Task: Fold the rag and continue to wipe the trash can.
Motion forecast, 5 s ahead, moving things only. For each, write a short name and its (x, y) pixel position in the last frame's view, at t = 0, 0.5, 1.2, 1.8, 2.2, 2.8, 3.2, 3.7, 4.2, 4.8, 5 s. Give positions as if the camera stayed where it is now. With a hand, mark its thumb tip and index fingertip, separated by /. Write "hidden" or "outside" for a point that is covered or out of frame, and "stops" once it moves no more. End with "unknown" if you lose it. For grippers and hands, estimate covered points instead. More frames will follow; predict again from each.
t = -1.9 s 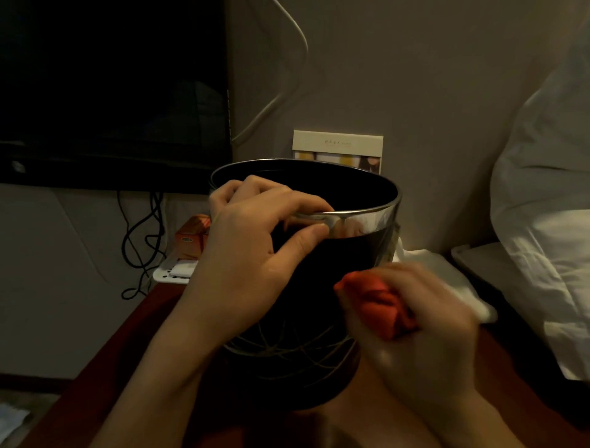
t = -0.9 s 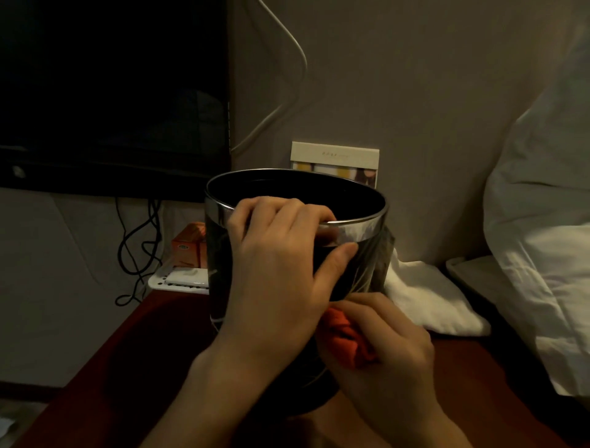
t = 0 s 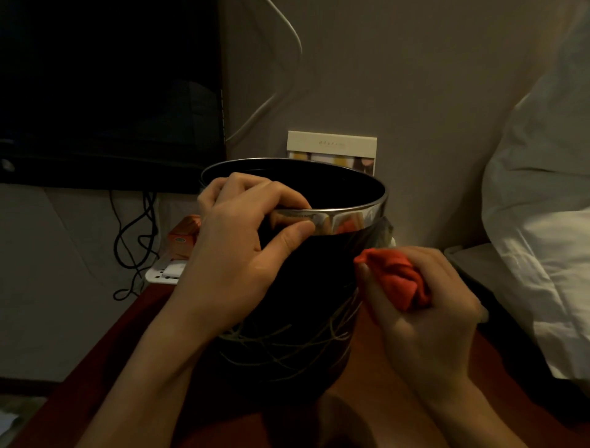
red rag: (395, 279) (375, 295) (395, 281) (441, 260) (382, 295) (332, 331) (332, 330) (383, 296) (348, 321) (354, 319) (399, 287)
black trash can with silver rim: (289, 278) (292, 278) (309, 287) (304, 286) (303, 287) (297, 285) (294, 283) (297, 285) stops
left hand: (316, 229)/(316, 212) (337, 227)/(333, 211) (349, 233)/(353, 224) (325, 222)/(327, 214) (329, 225)/(329, 208) (321, 223)/(321, 208) (315, 210)/(316, 206) (337, 226)/(331, 209) (315, 217)/(308, 209) (347, 219)/(334, 215) (325, 205)/(323, 214)
right hand: (364, 273)/(374, 259) (341, 286)/(353, 272) (361, 264)/(377, 252) (404, 244)/(421, 239) (353, 283)/(365, 266) (315, 315)/(328, 300) (310, 317)/(322, 303) (341, 296)/(351, 282) (326, 304)/(339, 289) (328, 304)/(340, 289) (368, 272)/(380, 260)

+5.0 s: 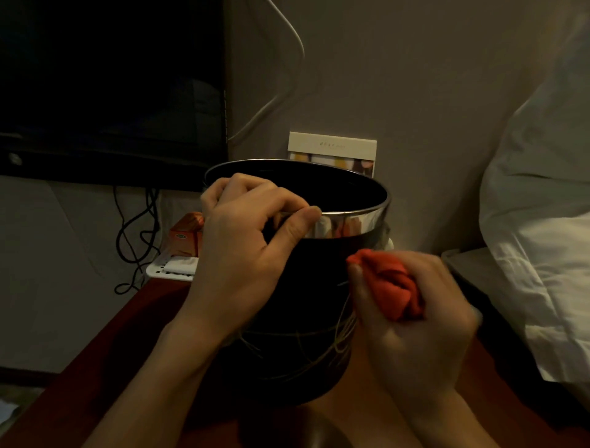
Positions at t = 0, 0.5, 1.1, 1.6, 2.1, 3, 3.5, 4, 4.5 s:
red rag: (389, 285) (377, 281) (363, 296) (391, 281) (356, 307) (323, 338) (354, 315) (341, 320) (383, 276)
left hand: (319, 204)/(317, 213) (317, 206)/(315, 214) (322, 207)/(320, 214) (328, 219)/(317, 212) (317, 216)/(309, 211) (339, 224)/(333, 214) (305, 215)/(293, 212) (305, 208)/(298, 213) (317, 208)/(307, 216)
right hand: (359, 270)/(372, 259) (349, 261)/(365, 251) (331, 284)/(345, 266) (359, 266)/(373, 259) (329, 294)/(341, 281) (302, 319)/(314, 307) (327, 300)/(339, 288) (317, 304)/(328, 289) (356, 256)/(373, 245)

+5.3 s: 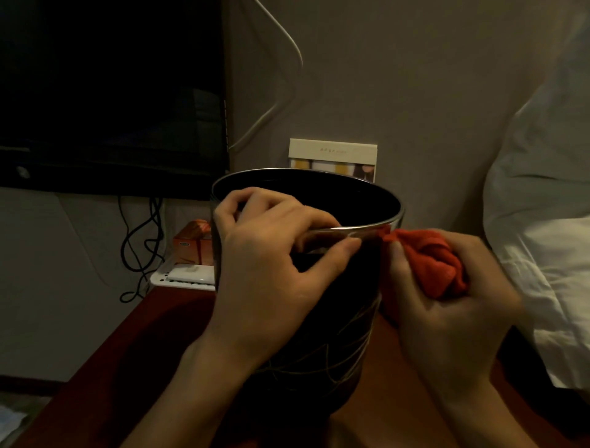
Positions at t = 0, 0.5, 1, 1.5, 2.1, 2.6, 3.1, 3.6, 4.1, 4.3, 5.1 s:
red rag: (428, 264) (410, 277) (369, 312) (350, 336) (308, 350) (296, 358) (401, 290) (333, 342) (376, 301) (386, 298) (378, 294)
left hand: (347, 235)/(337, 228) (333, 232)/(322, 223) (325, 231)/(315, 219) (325, 228)/(315, 218) (323, 225)/(313, 217) (328, 227)/(317, 218) (318, 218)/(309, 222) (315, 236)/(305, 219) (308, 233)/(298, 218) (303, 227)/(303, 220) (323, 228)/(325, 223)
right hand: (399, 245)/(409, 245) (373, 262)/(387, 252) (337, 300)/(353, 281) (327, 320)/(339, 307) (293, 330)/(303, 316) (292, 331)/(301, 317) (369, 275)/(380, 266) (318, 318)/(332, 307) (350, 287)/(360, 278) (356, 282)/(366, 272) (343, 284)/(355, 262)

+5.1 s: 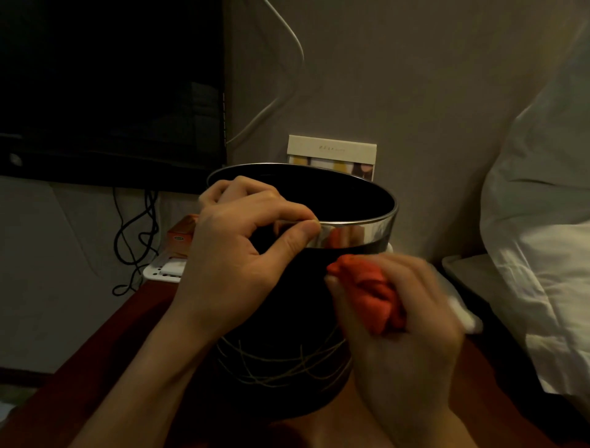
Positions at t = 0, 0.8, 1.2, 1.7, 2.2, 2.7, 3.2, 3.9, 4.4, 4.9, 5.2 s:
red rag: (371, 294) (392, 295) (382, 301) (360, 322) (352, 318) (373, 304) (368, 309) (415, 276) (396, 288) (386, 298) (383, 298)
left hand: (316, 224)/(319, 219) (316, 223)/(318, 218) (311, 223)/(314, 218) (306, 220)/(308, 218) (301, 218)/(305, 217) (337, 228)/(328, 223) (329, 228)/(318, 228) (328, 229)/(319, 228) (326, 227)/(319, 227) stops
right hand: (336, 282)/(348, 261) (362, 278)/(378, 265) (355, 287)/(368, 275) (326, 306)/(339, 296) (327, 299)/(339, 286) (344, 285)/(354, 275) (337, 289)/(350, 276) (376, 262)/(390, 257) (364, 270)/(374, 264) (351, 279)/(365, 270) (350, 279)/(358, 273)

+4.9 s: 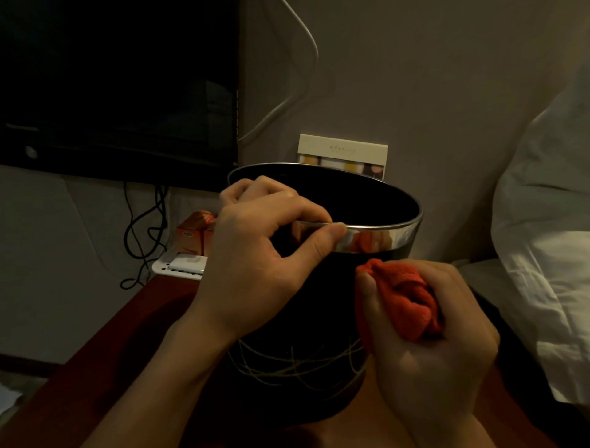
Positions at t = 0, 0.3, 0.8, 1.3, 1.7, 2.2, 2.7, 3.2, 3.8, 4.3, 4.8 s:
red rag: (402, 299) (400, 300) (427, 284) (416, 289) (416, 289) (395, 307) (348, 338) (322, 351) (349, 329) (355, 325) (380, 311)
left hand: (341, 224)/(335, 226) (342, 223)/(338, 224) (345, 225)/(340, 222) (355, 229)/(344, 224) (353, 230)/(342, 223) (343, 225)/(332, 220) (338, 225)/(327, 220) (341, 225)/(330, 219) (337, 220)/(331, 220) (344, 221)/(343, 223) (345, 220)/(340, 227)
right hand: (367, 280)/(380, 271) (366, 280)/(373, 273) (389, 263)/(402, 262) (381, 270)/(392, 266) (381, 270)/(392, 267) (358, 295)/(374, 283) (325, 316)/(341, 302) (307, 323)/(320, 309) (324, 309)/(337, 295) (327, 305)/(344, 290) (352, 289)/(369, 275)

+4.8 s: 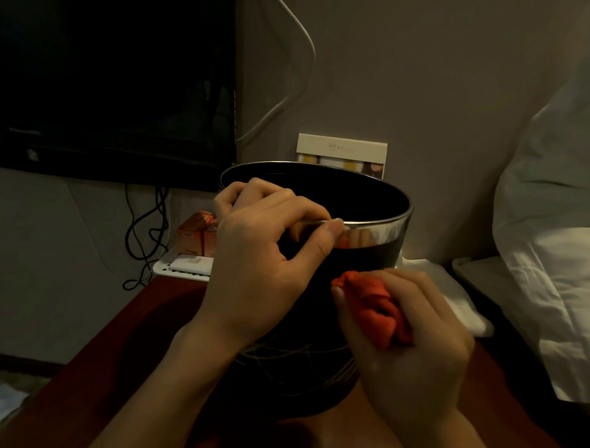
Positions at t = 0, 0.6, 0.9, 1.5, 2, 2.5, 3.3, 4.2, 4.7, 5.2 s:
red rag: (375, 309) (419, 281) (388, 296) (408, 287) (314, 344) (354, 319) (336, 333) (355, 332) (436, 281) (347, 328)
left hand: (339, 219)/(334, 226) (339, 219)/(335, 225) (340, 220)/(336, 226) (364, 236)/(358, 223) (329, 220)/(326, 215) (325, 219)/(322, 216) (334, 221)/(322, 219) (330, 219)/(317, 219) (347, 227)/(343, 220) (320, 218)/(311, 217)
right hand: (347, 288)/(364, 274) (381, 265)/(395, 261) (354, 280)/(372, 262) (373, 270)/(384, 260) (307, 314)/(317, 299) (326, 305)/(341, 288) (306, 319)/(319, 305) (328, 307)/(343, 294) (406, 257)/(419, 256) (327, 304)/(341, 288)

